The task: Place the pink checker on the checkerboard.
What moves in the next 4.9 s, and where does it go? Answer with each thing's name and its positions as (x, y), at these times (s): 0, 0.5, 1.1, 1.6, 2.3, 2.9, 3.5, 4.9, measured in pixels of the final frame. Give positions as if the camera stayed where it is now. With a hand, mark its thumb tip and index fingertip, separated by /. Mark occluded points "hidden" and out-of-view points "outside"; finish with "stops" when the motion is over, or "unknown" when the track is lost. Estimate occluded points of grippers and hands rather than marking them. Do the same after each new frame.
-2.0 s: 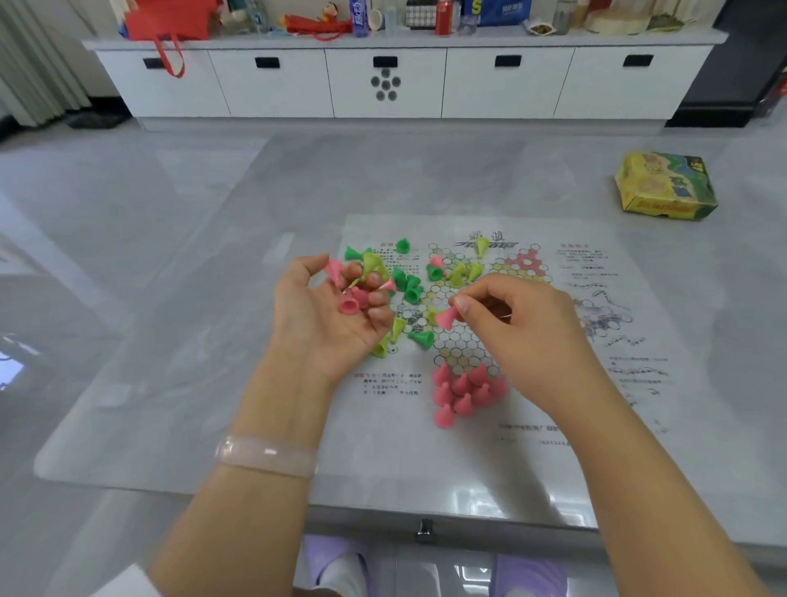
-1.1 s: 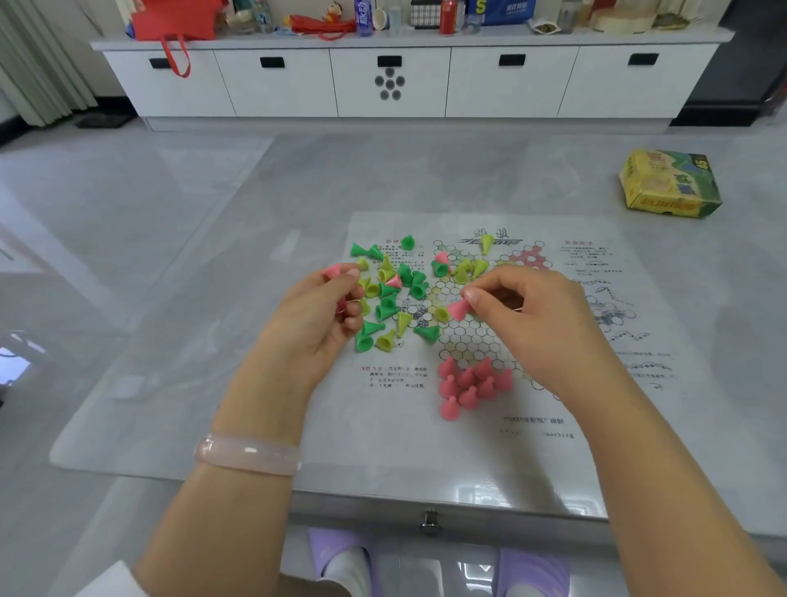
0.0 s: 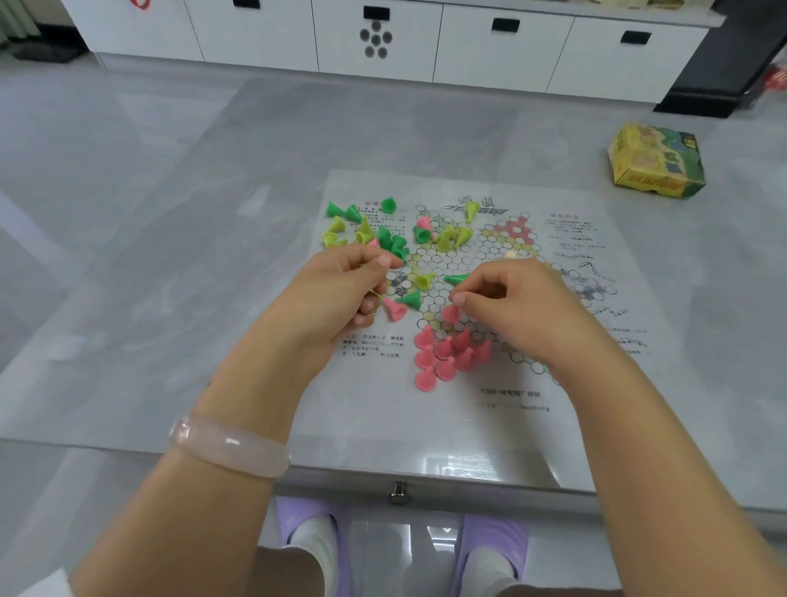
pink cone checker: (451, 314) (445, 326) stops
pink cone checker: (395, 309) (378, 311) (385, 310) (397, 297) (420, 274) (404, 299) (419, 308) (427, 296)
left hand: (384, 259)/(403, 267) (395, 308)/(382, 298) (390, 304)/(368, 307) (392, 286)/(394, 295) (424, 277)/(422, 290) (390, 292)/(399, 281) (418, 288)/(430, 278) (379, 258)/(390, 267)
right hand: (456, 297)/(448, 306) (451, 309)/(443, 319) (445, 314)/(439, 324) (458, 276)/(440, 283) (430, 260)/(417, 274) (436, 265)/(419, 269) (443, 261)/(425, 268) (436, 282)/(427, 292)

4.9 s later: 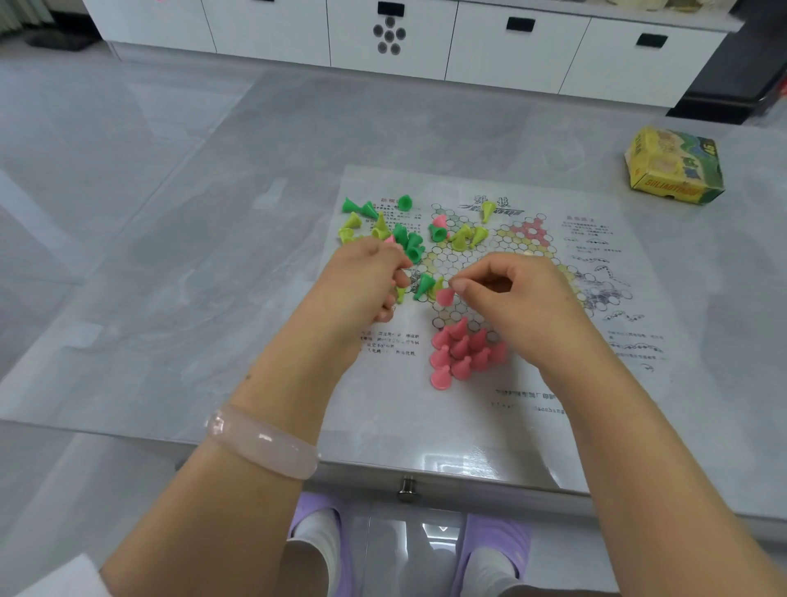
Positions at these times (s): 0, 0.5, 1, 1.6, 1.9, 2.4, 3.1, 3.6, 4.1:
pink cone checker: (445, 295) (440, 318) stops
pink cone checker: hidden hidden hidden (438, 272) (446, 276) (548, 219) (620, 217) (597, 235) (536, 329)
pink cone checker: hidden hidden hidden hidden (391, 287) (520, 281) stops
left hand: (398, 256)/(410, 265) (374, 289)/(396, 262) (371, 290)/(398, 262) (442, 274)/(436, 273) (454, 286)/(446, 274) (400, 230)/(398, 221) (452, 199)/(434, 198) (449, 166)/(435, 182) (402, 247)/(411, 271)
right hand: (454, 282)/(446, 292) (450, 307)/(441, 320) (450, 308)/(440, 322) (455, 253)/(433, 253) (458, 260)/(443, 272) (568, 207)/(552, 210) (642, 202)/(639, 211) (617, 221)/(609, 230) (540, 316)/(534, 323)

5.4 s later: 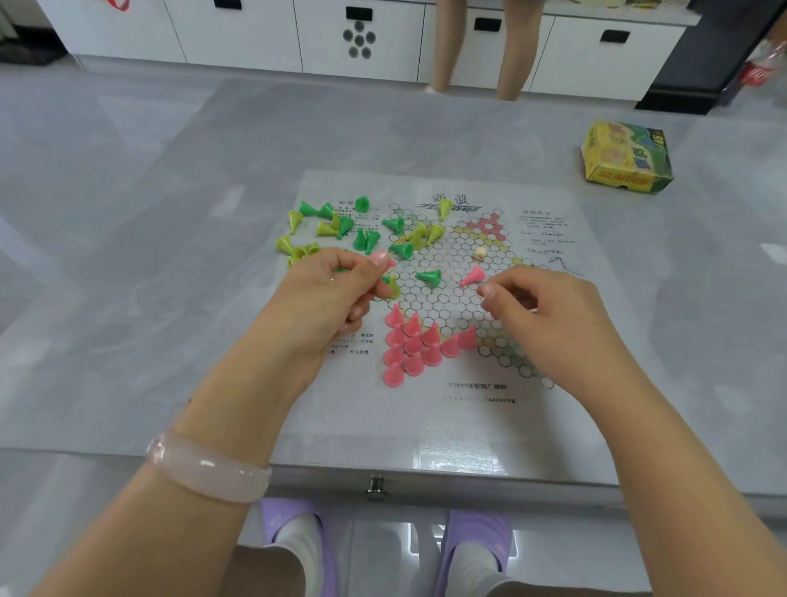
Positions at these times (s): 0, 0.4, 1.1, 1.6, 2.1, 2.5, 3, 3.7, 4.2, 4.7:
pink cone checker: (381, 261) (433, 273) (466, 294) (450, 326) stops
pink cone checker: hidden hidden hidden hidden (367, 279) (367, 278) (370, 278) (396, 295) (426, 275) (430, 313)
left hand: (388, 254)/(383, 275) (429, 259)/(421, 294) (356, 289)/(369, 264) (375, 263)/(381, 271) (369, 257)/(372, 280) (368, 258)/(370, 279) (368, 261)/(370, 276) (394, 270)/(395, 301) (363, 287)/(373, 267) (343, 283)/(356, 253)
right hand: (484, 283)/(471, 295) (438, 276)/(425, 277) (472, 282)/(461, 297) (453, 309)/(444, 322) (451, 308)/(442, 319) (452, 307)/(443, 321) (449, 310)/(439, 321) (409, 279)/(396, 283) (437, 256)/(425, 268) (437, 297)/(428, 303)

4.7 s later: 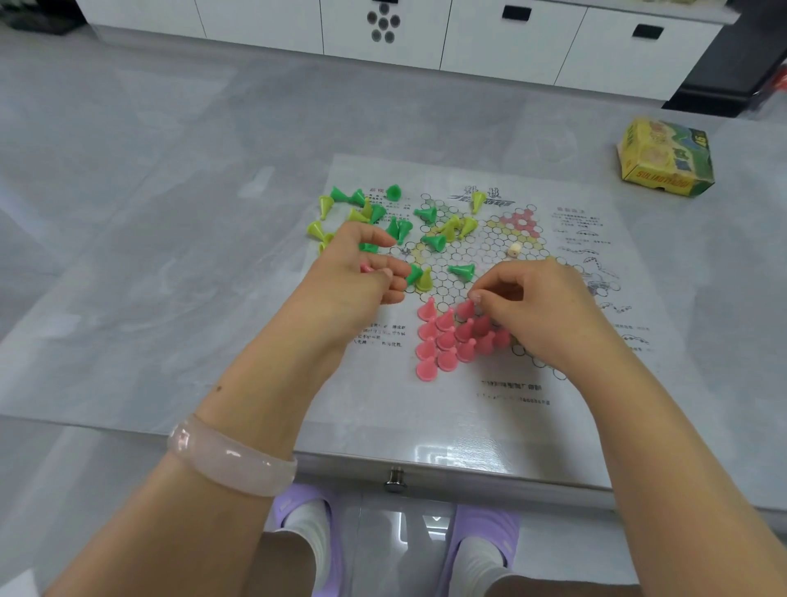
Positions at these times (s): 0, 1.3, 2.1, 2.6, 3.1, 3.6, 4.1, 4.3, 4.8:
pink cone checker: (366, 268) (442, 283) (643, 224) (592, 247) (456, 286) (441, 301) stops
pink cone checker: hidden hidden (519, 271) (467, 243) (362, 257) (377, 264) (381, 263) (387, 257) (419, 267)
left hand: (380, 274)/(397, 243) (444, 288)/(460, 232) (521, 263)/(530, 247) (462, 232)/(451, 235) (381, 253)/(373, 255) (376, 262)/(381, 254) (383, 261)/(388, 254) (387, 255)/(394, 249) (429, 262)/(402, 258)
right hand: (474, 292)/(464, 298) (460, 267)/(445, 277) (669, 217)/(665, 214) (608, 235)/(600, 243) (466, 273)/(456, 276) (456, 288)/(444, 291) (457, 291)/(444, 296) (458, 284)/(445, 285) (422, 252)/(414, 257)

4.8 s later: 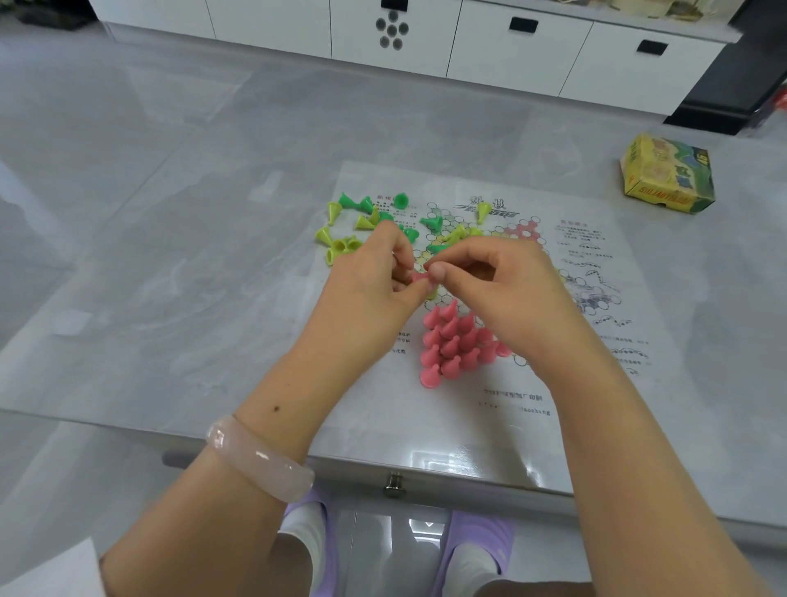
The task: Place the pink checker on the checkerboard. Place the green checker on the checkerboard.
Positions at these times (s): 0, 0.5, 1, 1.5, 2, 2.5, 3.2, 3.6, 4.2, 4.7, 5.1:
pink cone checker: (427, 277) (475, 252) (443, 287) (431, 302) stops
handful of green cone checkers: hidden hidden hidden hidden (401, 236) (384, 228) (398, 215) (391, 245) (396, 254) (362, 232) (328, 220)
green cone checker: hidden hidden hidden hidden hidden hidden hidden (410, 206) (542, 225) (488, 210) (394, 182)
green cone checker: (463, 281) (463, 281) (463, 281) (463, 281) (463, 281) (463, 281) (463, 281) (463, 281) (463, 281) (463, 281) (408, 259)
green cone checker: (401, 201) (401, 201) (401, 201) (401, 201) (401, 201) (401, 201) (401, 201) (401, 201) (401, 201) (401, 201) (380, 188)
pile of yellow and green cone checkers: (363, 228) (363, 228) (363, 228) (363, 228) (363, 228) (363, 228) (363, 228) (363, 228) (363, 228) (363, 228) (360, 202)
left hand: (437, 272)/(411, 268) (415, 270)/(433, 259) (357, 264)/(380, 258) (347, 266)/(360, 253) (355, 257)/(362, 249) (310, 202)/(329, 205) (322, 208)/(344, 197) (387, 218)/(418, 201) (391, 219)/(415, 217) (357, 204)/(371, 196) (325, 196)/(336, 185)
right hand: (430, 262)/(422, 267) (493, 236)/(474, 240) (448, 271)/(438, 280) (437, 288)/(427, 293) (454, 257)/(440, 260) (373, 253)/(388, 204) (385, 216)/(384, 209) (384, 217)/(361, 198) (522, 209)/(513, 206) (484, 203)/(474, 207) (396, 177)/(390, 187)

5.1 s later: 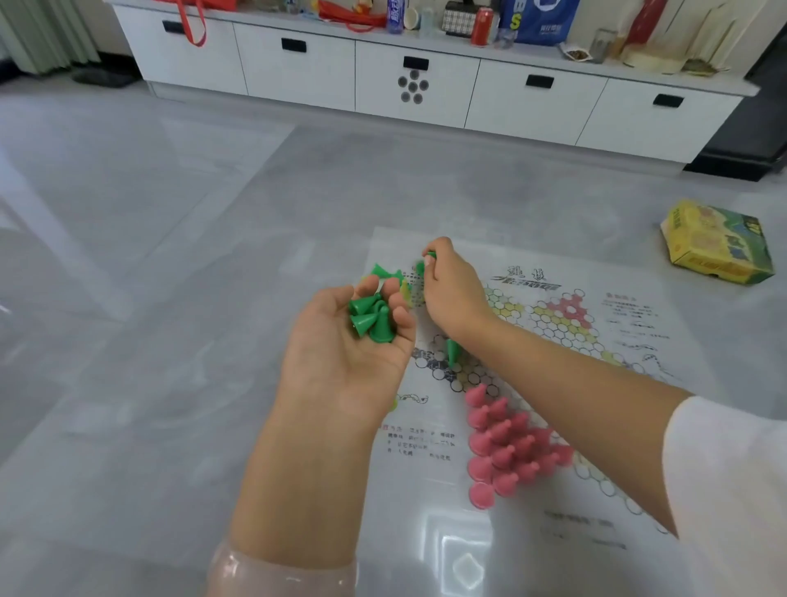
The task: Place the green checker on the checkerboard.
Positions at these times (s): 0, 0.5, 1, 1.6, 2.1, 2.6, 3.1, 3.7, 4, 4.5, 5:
handful of green cone checkers: (371, 316) (331, 315) (277, 313) (262, 316) (267, 315) (272, 316) (285, 318) (264, 319) (266, 319) (279, 310) (352, 308)
green cone checker: (430, 255) (417, 262) (424, 241) (438, 316) (409, 320) (378, 348) (489, 236) (377, 240) (345, 262) (452, 243) (520, 300)
green cone checker: (454, 352) (410, 390) (410, 390) (428, 405) (341, 423) hidden hidden hidden hidden hidden hidden
green cone checker: (419, 267) (356, 261) (356, 261) (356, 261) (356, 261) (356, 261) (356, 261) (354, 263) hidden hidden hidden
pile of yellow and green cone checkers: (400, 286) (385, 316) (342, 347) (342, 347) (342, 347) (330, 364) (313, 342) (313, 342) (326, 338) (338, 350) hidden
left hand: (367, 287)/(382, 281) (327, 288)/(336, 278) (272, 288)/(272, 277) (263, 290)/(259, 278) (269, 289)/(266, 277) (272, 290)/(271, 279) (288, 291)/(289, 278) (261, 297)/(258, 283) (260, 298)/(260, 280) (288, 267)/(289, 266) (341, 249)/(361, 273)
right hand: (433, 250)/(425, 258) (410, 254)/(401, 260) (411, 243)/(396, 255) (447, 351)/(435, 341) (397, 323)/(393, 347) (363, 343)/(352, 367) (472, 236)/(453, 247) (366, 240)/(356, 252) (336, 260)/(326, 275) (450, 253)/(436, 243) (529, 294)/(505, 285)

